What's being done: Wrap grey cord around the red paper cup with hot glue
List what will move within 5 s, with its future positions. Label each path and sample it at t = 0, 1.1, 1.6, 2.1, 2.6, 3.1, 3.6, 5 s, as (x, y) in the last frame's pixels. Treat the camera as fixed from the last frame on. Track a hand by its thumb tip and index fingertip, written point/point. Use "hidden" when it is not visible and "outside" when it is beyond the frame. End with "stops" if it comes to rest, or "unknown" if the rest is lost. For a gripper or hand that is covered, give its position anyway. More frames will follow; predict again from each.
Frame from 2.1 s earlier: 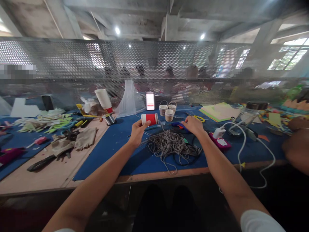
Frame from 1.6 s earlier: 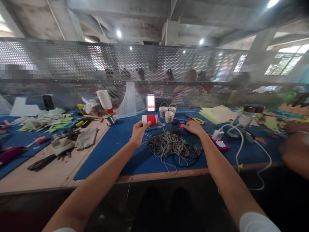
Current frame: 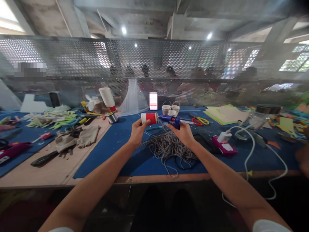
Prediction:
blue hot glue gun: (171, 121) (171, 121) (171, 121) (170, 122) (170, 121) (172, 118) (174, 115) (185, 126)
right hand: (168, 125)/(171, 126) (168, 125)/(171, 126) (168, 126)/(170, 127) (167, 127)/(169, 125) (167, 127)/(169, 125) (170, 124)/(171, 123) (175, 120)/(175, 123) (167, 124)/(165, 123)

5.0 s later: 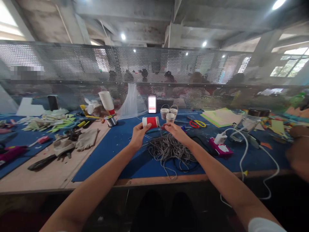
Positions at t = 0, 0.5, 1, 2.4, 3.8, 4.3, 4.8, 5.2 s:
red paper cup: (151, 122) (152, 123) (156, 126) (158, 129) stops
left hand: (151, 124)/(152, 122) (154, 125)/(154, 123) (157, 128)/(156, 130) (159, 131)/(160, 130) stops

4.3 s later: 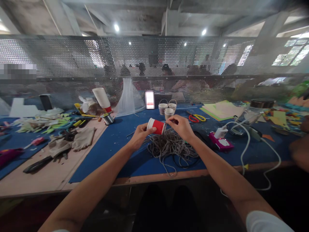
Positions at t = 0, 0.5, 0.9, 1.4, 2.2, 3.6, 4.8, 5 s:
red paper cup: (156, 126) (156, 127) (156, 127) (156, 125) (152, 124) (149, 122) stops
blue hot glue gun: hidden hidden hidden hidden hidden (179, 124) (172, 108) (172, 111)
left hand: (156, 129)/(159, 127) (156, 129)/(159, 127) (156, 128)/(159, 126) (155, 127)/(157, 125) (153, 124)/(154, 122) (149, 122)/(150, 120) stops
right hand: (167, 122)/(168, 122) (167, 122)/(167, 123) (167, 122)/(167, 124) (166, 124)/(166, 122) (166, 123)/(165, 123) (180, 127)/(185, 127) (171, 115)/(172, 118) (169, 119)/(169, 119)

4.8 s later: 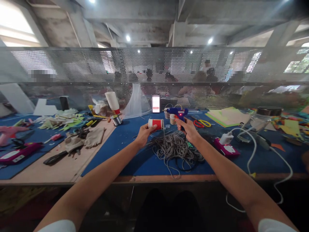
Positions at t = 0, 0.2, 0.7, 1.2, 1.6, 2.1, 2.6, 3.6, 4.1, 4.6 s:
blue hot glue gun: (177, 112) (177, 114) (169, 119) (169, 122) stops
left hand: (157, 125)/(157, 124) (156, 126)/(155, 125) (153, 124)/(154, 122) stops
right hand: (176, 119)/(177, 122) (174, 122)/(174, 122) (170, 129)/(171, 132) (169, 131)/(170, 129) (169, 131)/(170, 128) (169, 130)/(171, 127) (169, 131)/(171, 127) (170, 131)/(172, 129) stops

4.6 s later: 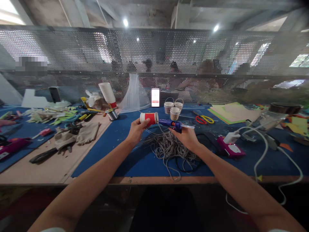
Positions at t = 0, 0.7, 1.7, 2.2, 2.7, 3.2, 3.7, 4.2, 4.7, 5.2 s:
red paper cup: (149, 119) (149, 119) (149, 121) (150, 121) (148, 118) (151, 120) (152, 121) stops
blue hot glue gun: (171, 124) (172, 120) (183, 122) (178, 126) (178, 126) (178, 126) hidden hidden hidden hidden
left hand: (150, 119)/(150, 118) (150, 119)/(151, 119) (151, 120)/(151, 119) (151, 120)/(151, 119) (150, 119)/(150, 120) (154, 122)/(154, 122) (155, 124)/(156, 124) stops
right hand: (171, 129)/(173, 127) (170, 127)/(174, 127) (184, 122)/(189, 126) (180, 121)/(182, 121) (160, 129)/(160, 129) (161, 125)/(161, 125) (163, 122)/(163, 123) (164, 121)/(164, 121) stops

